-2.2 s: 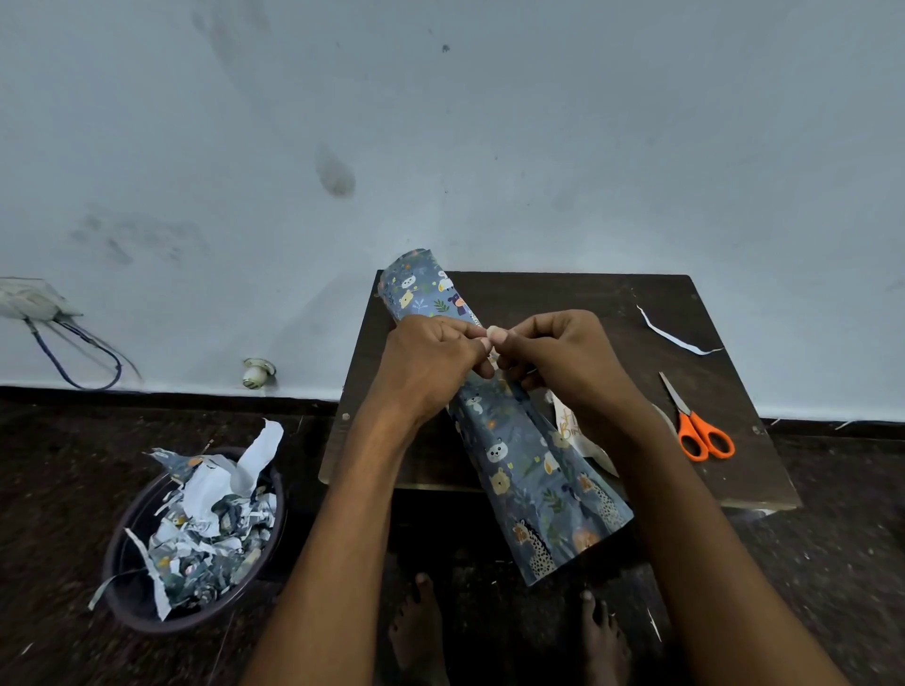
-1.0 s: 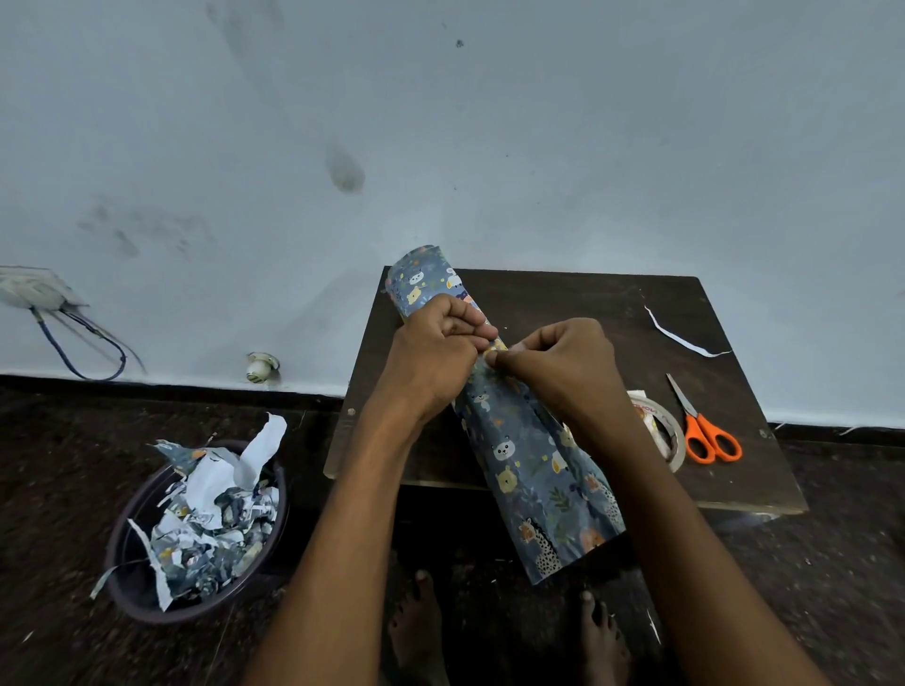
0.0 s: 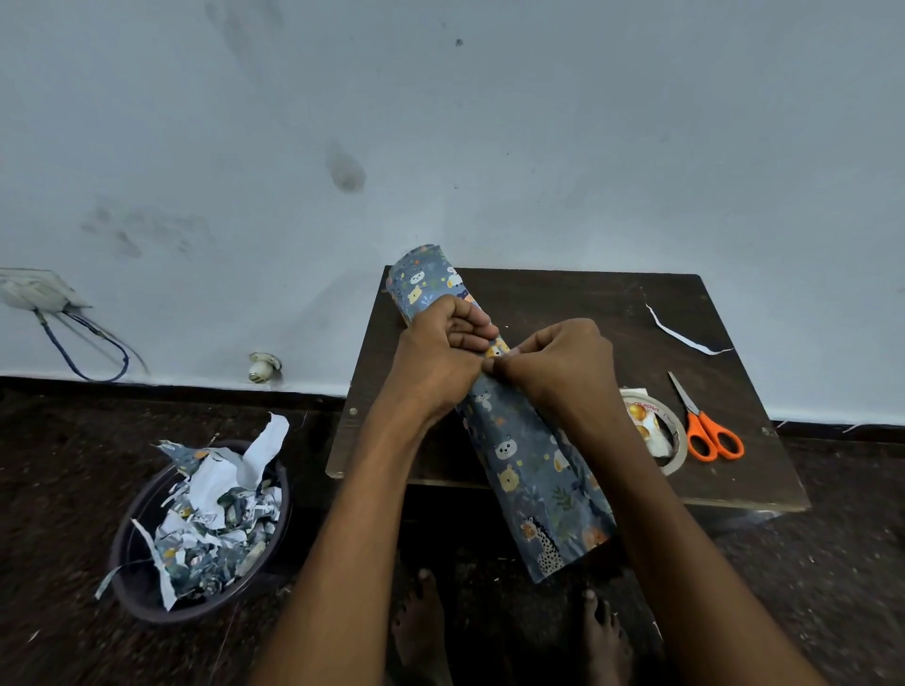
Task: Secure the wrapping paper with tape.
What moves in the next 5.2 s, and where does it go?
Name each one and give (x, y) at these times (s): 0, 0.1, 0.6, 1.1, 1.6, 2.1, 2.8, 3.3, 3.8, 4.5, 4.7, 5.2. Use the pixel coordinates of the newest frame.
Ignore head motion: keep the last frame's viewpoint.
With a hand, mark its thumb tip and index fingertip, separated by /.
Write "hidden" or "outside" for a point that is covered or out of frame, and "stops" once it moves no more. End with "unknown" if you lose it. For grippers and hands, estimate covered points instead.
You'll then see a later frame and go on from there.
long gift in blue animal-print wrapping paper: (493, 410) (494, 410) (495, 410) (496, 410) (496, 410) (499, 408) (498, 406) (485, 399) (480, 399) stops
roll of clear tape: (651, 434) (651, 434) (651, 434) (651, 434) (651, 434) (651, 434) (651, 434) (651, 434) (651, 434) (658, 435) (657, 435) (690, 396)
left hand: (481, 363)/(482, 328) (479, 363)/(483, 327) (486, 368)/(488, 327) (465, 357)/(490, 332) (465, 354)/(493, 332) (466, 356)/(496, 330) (460, 365)/(499, 329) (459, 351)/(476, 317) (478, 343)/(478, 296) (574, 374)/(591, 347) (572, 372)/(588, 347) (574, 358)/(584, 335)
right hand: (476, 351)/(504, 364) (479, 352)/(507, 365) (495, 358)/(506, 366) (499, 357)/(524, 381) (495, 352)/(517, 354) (528, 367)/(526, 372) (509, 350)/(520, 360) (504, 351)/(501, 355) (615, 358)/(607, 349) (606, 456)/(611, 443) (599, 461)/(603, 444) (639, 407)/(650, 405)

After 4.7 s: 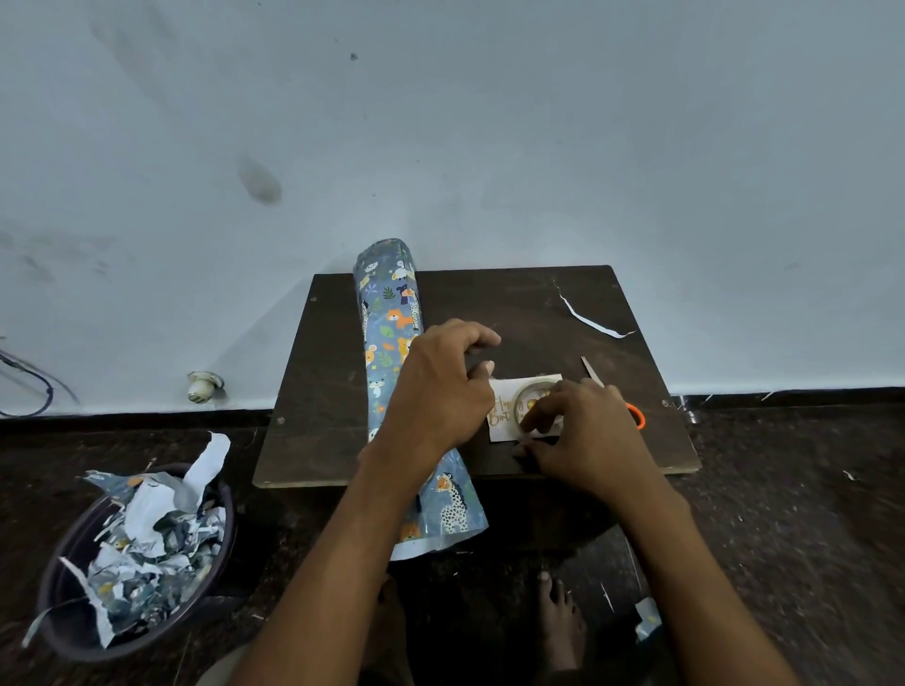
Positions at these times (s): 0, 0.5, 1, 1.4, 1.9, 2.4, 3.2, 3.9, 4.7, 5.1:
roll of clear tape: (549, 413) (562, 374) (520, 342) (500, 324) (492, 334) (498, 340) (507, 376) (534, 350) (516, 358) (522, 363)
left hand: (484, 364)/(496, 339) (484, 350)/(492, 327) (496, 359)/(495, 338) (454, 335)/(472, 323) (445, 340)/(469, 314) (453, 335)/(477, 297) (480, 350)/(491, 314) (519, 370)/(514, 305) (486, 319)/(485, 317) (505, 351)/(503, 317)
right hand: (517, 444)/(521, 428) (546, 390)/(554, 388) (515, 393)/(515, 376) (566, 345)/(588, 302) (521, 356)/(543, 301) (550, 340)/(551, 316) (532, 346)/(531, 322) (560, 336)/(558, 318) (533, 346)/(525, 330) (541, 341)/(535, 333)

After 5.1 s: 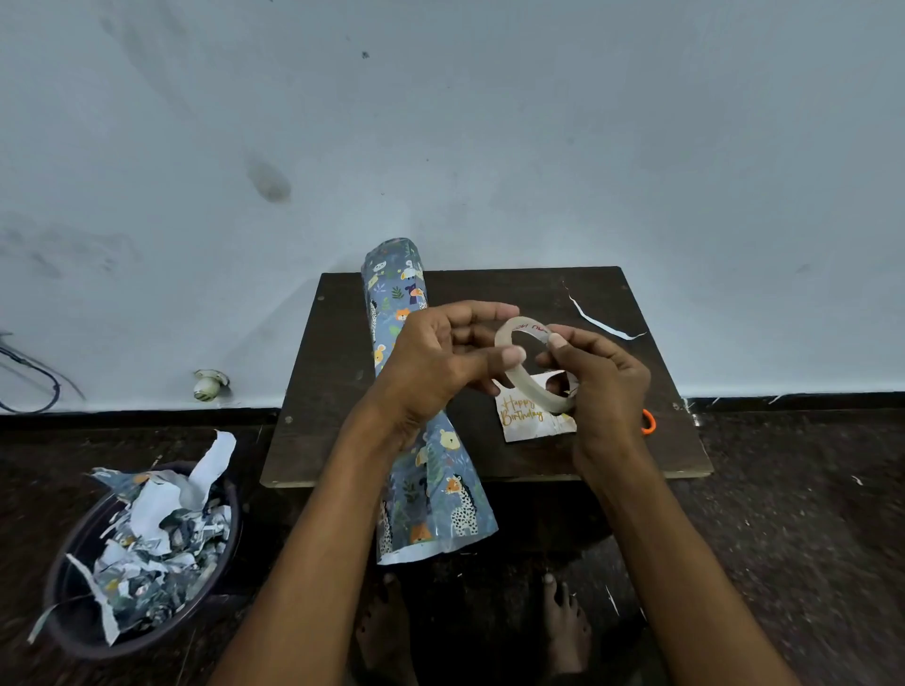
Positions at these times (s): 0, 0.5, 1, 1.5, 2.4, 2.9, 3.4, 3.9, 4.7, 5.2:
roll of clear tape: (536, 365) (513, 326) (516, 335) (513, 336) (515, 358) (504, 352) (511, 358) (506, 369) (504, 369) (511, 365)
left hand: (516, 353)/(513, 318) (463, 332)/(474, 311) (486, 341)/(506, 314) (513, 370)/(528, 332) (477, 323)/(505, 331) (489, 325)/(499, 328) (482, 333)/(485, 314) (462, 326)/(493, 303) (473, 331)/(499, 312) (484, 333)/(511, 307)
right hand: (551, 343)/(545, 334) (535, 344)/(550, 289) (496, 365)/(542, 298) (513, 358)/(517, 318) (527, 362)/(508, 364) (512, 364)/(499, 386) (517, 361)/(502, 387) (531, 352)/(493, 373) (531, 379)/(510, 397) (534, 378)/(492, 367)

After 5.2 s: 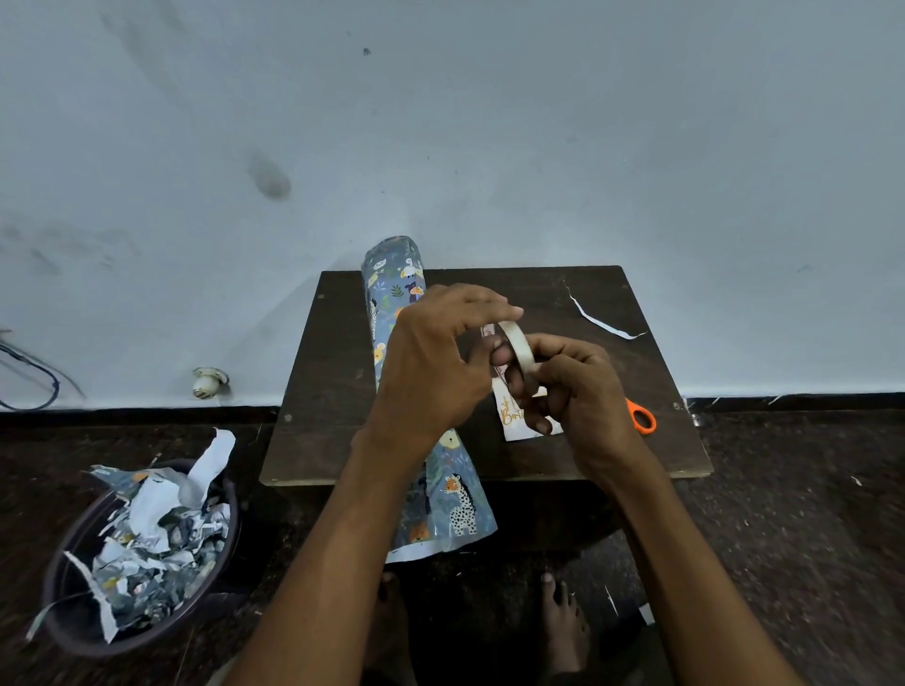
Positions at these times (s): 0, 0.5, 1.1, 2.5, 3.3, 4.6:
roll of clear tape: (512, 364) (500, 363) (504, 371) (519, 313) (518, 307) (551, 338)
left hand: (485, 332)/(513, 305) (515, 360)/(501, 367) (473, 343)/(492, 354) (470, 347)/(504, 288) (467, 334)/(506, 282) (513, 337)/(542, 313)
right hand: (535, 377)/(493, 365) (526, 367)/(505, 389) (554, 367)/(511, 369) (566, 346)/(535, 303) (559, 349)/(532, 302) (587, 301)/(566, 336)

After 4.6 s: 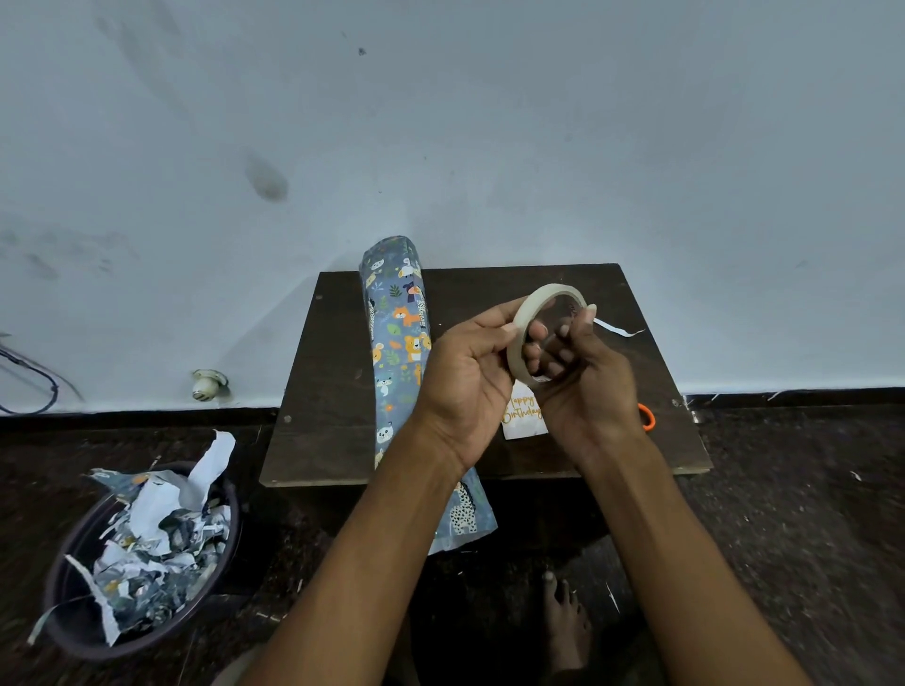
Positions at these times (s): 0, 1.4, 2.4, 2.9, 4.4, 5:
roll of clear tape: (549, 337) (536, 337) (527, 344) (525, 345) (519, 318) (521, 320)
left hand: (511, 336)/(540, 312) (509, 343)/(535, 324) (507, 339)/(509, 320) (503, 343)/(509, 327) (513, 340)/(504, 316) (524, 347)/(510, 327)
right hand: (584, 300)/(563, 334) (523, 341)/(529, 310) (534, 335)/(533, 323) (537, 335)/(530, 323) (544, 322)/(541, 313) (555, 332)/(547, 326)

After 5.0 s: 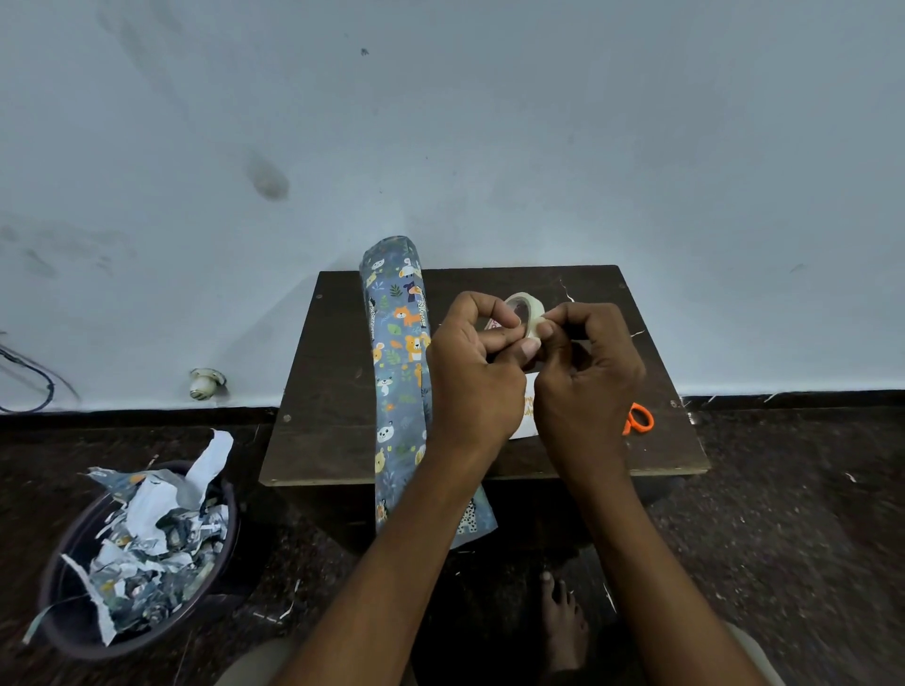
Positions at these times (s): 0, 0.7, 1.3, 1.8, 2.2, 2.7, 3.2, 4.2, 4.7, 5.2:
roll of clear tape: (522, 320) (514, 317) (502, 317) (490, 319) (500, 319) (512, 322) (511, 323) (495, 353) (426, 338) (320, 343)
left hand: (525, 346)/(511, 327) (521, 345)/(506, 329) (507, 342)/(500, 327) (500, 349)/(512, 334) (497, 348)/(504, 332) (501, 343)/(501, 329) (497, 345)/(503, 324) (515, 334)/(512, 325) (450, 312)/(445, 293) (350, 301)/(341, 288)
right hand: (556, 332)/(548, 326) (549, 328)/(546, 324) (541, 327)/(535, 314) (541, 340)/(535, 344) (540, 340)/(539, 345) (533, 326)/(544, 341) (526, 328)/(533, 349) (535, 328)/(551, 344) (529, 309)/(541, 323) (460, 333)/(475, 347)

